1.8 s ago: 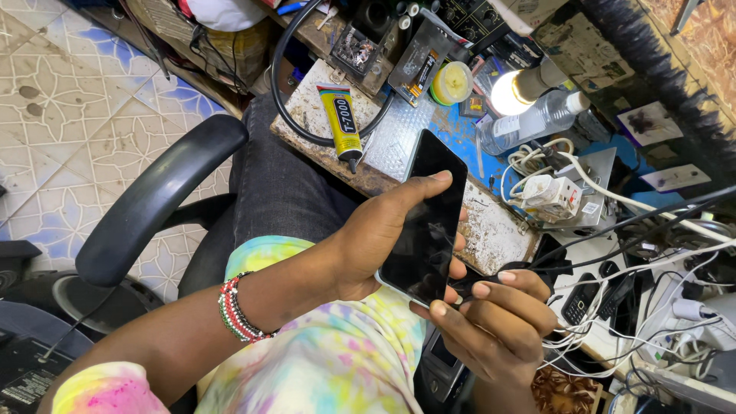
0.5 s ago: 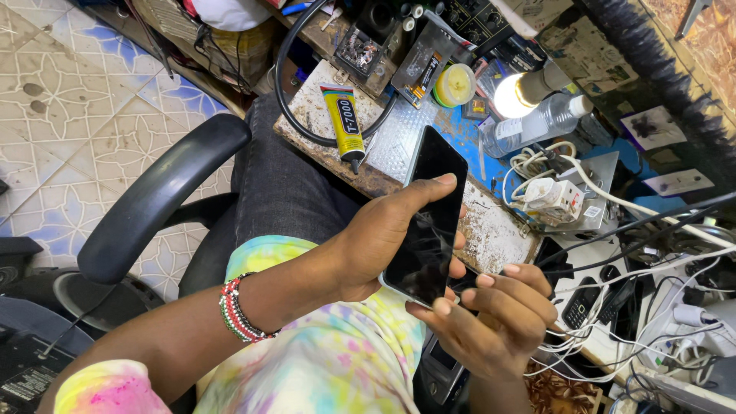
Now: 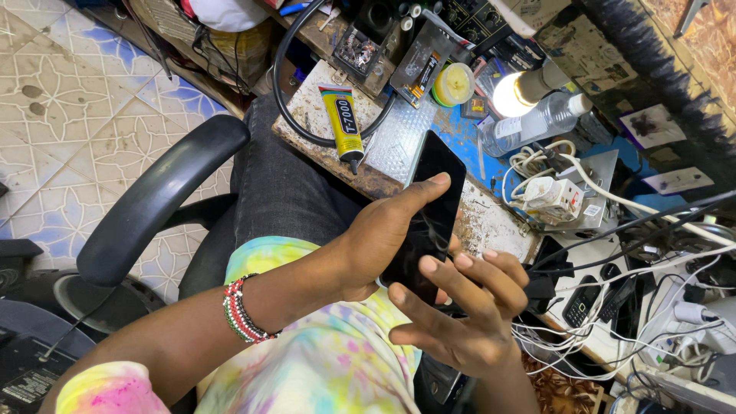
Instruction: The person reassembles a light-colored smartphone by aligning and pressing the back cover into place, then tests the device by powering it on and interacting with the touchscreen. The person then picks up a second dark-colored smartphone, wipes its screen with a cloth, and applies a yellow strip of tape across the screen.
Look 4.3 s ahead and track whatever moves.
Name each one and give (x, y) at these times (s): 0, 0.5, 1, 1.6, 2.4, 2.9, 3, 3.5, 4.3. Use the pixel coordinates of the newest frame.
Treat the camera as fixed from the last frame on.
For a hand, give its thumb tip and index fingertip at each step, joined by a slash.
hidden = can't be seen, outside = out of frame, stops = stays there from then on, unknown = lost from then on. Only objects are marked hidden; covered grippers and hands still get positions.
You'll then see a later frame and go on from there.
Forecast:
light blue smartphone: (425, 219) (426, 220) (427, 223) (432, 227) (420, 204) (410, 175) (403, 167) (428, 156) (445, 194)
left hand: (448, 178)/(456, 243) (441, 168)/(451, 235) (431, 162)/(468, 248) (433, 167)/(469, 261) (407, 153)/(445, 195) (406, 135)/(436, 192) (395, 127)/(430, 183) (424, 143)/(455, 168) (437, 189)/(475, 223)
right hand: (392, 346)/(393, 297) (408, 359)/(401, 305) (449, 394)/(433, 293) outside/(420, 306) (432, 398)/(395, 296) (421, 370)/(394, 390) (441, 358)/(400, 384) (517, 271)/(486, 263) (457, 283)/(438, 249)

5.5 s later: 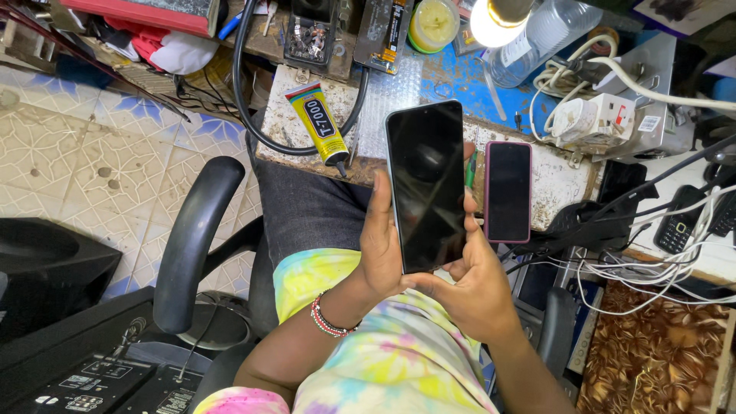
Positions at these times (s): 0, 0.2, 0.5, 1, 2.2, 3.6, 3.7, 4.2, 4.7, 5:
light blue smartphone: (428, 186) (428, 189) (427, 190) (416, 183) (416, 191) (465, 260) (467, 259) (479, 271) (474, 264) (479, 261)
left hand: (379, 178)/(466, 157) (371, 178)/(466, 189) (378, 182)/(466, 179) (379, 197)/(446, 193) (373, 197)/(449, 195) (448, 248)/(510, 271) (447, 236)/(505, 289) (452, 231)/(520, 290) (436, 216)/(519, 292) (439, 224)/(522, 280)
right hand: (406, 284)/(460, 195) (445, 282)/(438, 252) (478, 323)/(457, 294) (398, 348)/(400, 259) (393, 366)/(400, 275) (499, 343)/(488, 216) (510, 331)/(487, 213) (553, 206)/(506, 210) (578, 213)/(511, 196) (584, 215)/(509, 202)

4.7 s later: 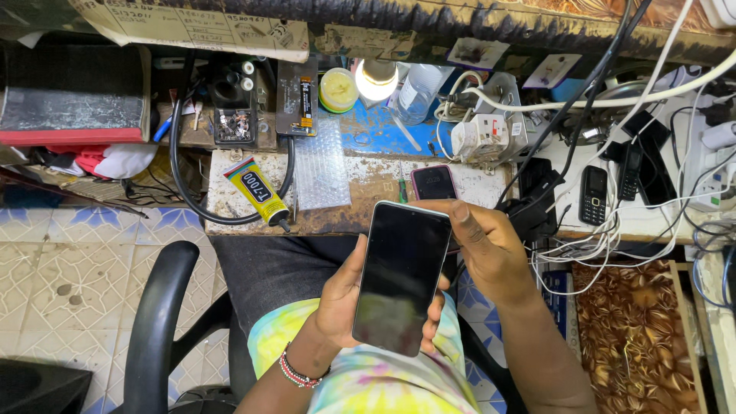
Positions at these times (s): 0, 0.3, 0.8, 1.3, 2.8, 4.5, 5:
light blue smartphone: (401, 277) (403, 273) (405, 274) (406, 275) (418, 301) hidden hidden
left hand: (364, 245)/(447, 291) (363, 251)/(447, 280) (365, 251)/(449, 281) (364, 252)/(450, 283) (410, 268)/(443, 322) unknown
right hand: (459, 213)/(417, 212) (462, 213)/(416, 218) (468, 213)/(415, 224) (468, 216)/(418, 223) (428, 247)/(425, 277) outside outside

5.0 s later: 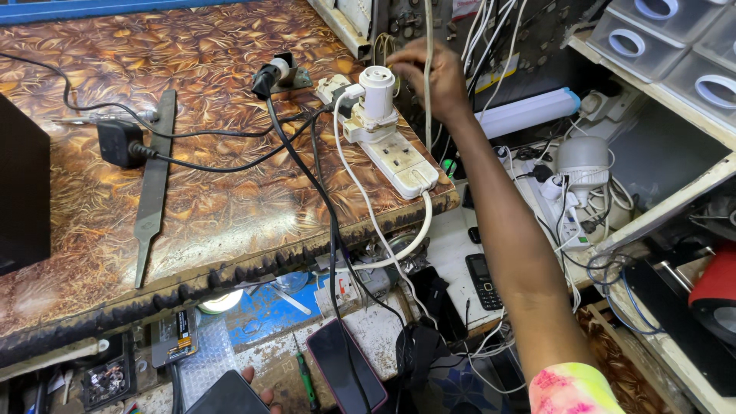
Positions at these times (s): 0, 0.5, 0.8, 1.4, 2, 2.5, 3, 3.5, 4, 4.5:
bunch of yellow rubber bands: (383, 51) (367, 288) outside outside outside stops
right hand: (395, 70)/(393, 68) (464, 205)/(469, 200) outside (250, 390)/(247, 384) outside outside outside outside outside outside

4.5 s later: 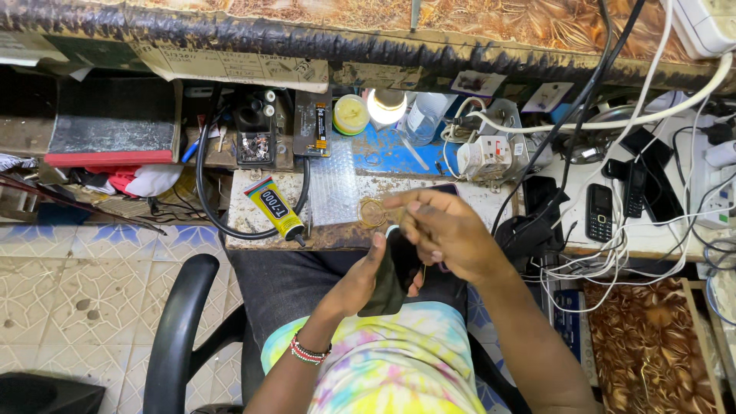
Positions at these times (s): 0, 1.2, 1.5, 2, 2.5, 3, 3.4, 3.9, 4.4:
light blue smartphone: (391, 276) (341, 232) (340, 230) (387, 263) (366, 238) (303, 222) (369, 277) (389, 323) (377, 262)
yellow rubber band: hidden (326, 249) (339, 263) (384, 277) (363, 227) (311, 242) (365, 273) (383, 323) (371, 258)
left hand: (383, 242)/(423, 265) (295, 214)/(364, 205) (294, 208)/(367, 205) (372, 230)/(416, 264) (326, 215)/(397, 220) (249, 209)/(320, 189) (333, 230)/(406, 261) (367, 272)/(428, 332) (338, 223)/(407, 251)
right hand: (413, 210)/(388, 208) (348, 324)/(336, 330) (368, 311)/(353, 316) (405, 194)/(385, 189) (376, 273)/(360, 285) (376, 332)/(371, 349) (406, 294)/(418, 293) (418, 300)/(424, 275) (438, 266)/(417, 260)

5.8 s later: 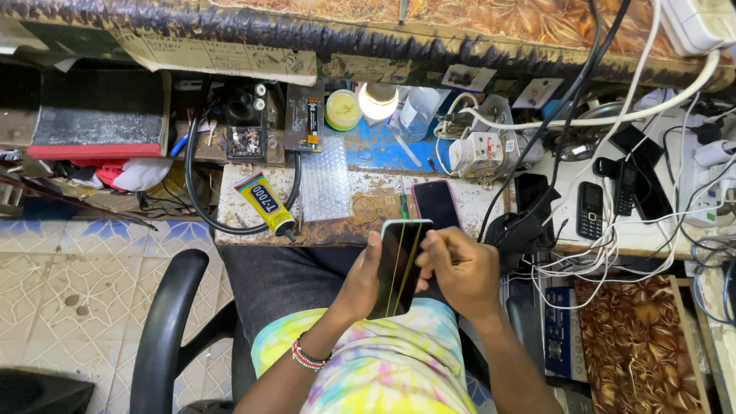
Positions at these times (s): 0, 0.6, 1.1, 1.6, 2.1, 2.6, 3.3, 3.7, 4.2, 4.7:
light blue smartphone: (399, 268) (395, 251) (353, 226) (353, 230) (346, 226) (347, 227) (340, 228) (345, 230) (358, 308) (355, 311)
yellow rubber band: (403, 268) (394, 251) (352, 226) (353, 230) (346, 226) (347, 227) (340, 228) (342, 233) (359, 305) (357, 307)
left hand: (378, 237)/(415, 268) (366, 224)/(369, 213) (316, 222)/(385, 221) (309, 224)/(377, 205) (298, 220)/(373, 203) (297, 223)/(373, 204) (290, 230)/(370, 203) (300, 229)/(378, 212) (327, 278)/(405, 303) (324, 281)/(403, 309)
right hand: (424, 241)/(416, 260) (416, 241)/(419, 259) (387, 293)/(404, 262) (379, 285)/(376, 259) (381, 285)/(383, 247) (382, 286)/(391, 243) (358, 306)/(389, 258) (376, 300)/(385, 264) (406, 217)/(388, 249) (398, 222)/(406, 262)

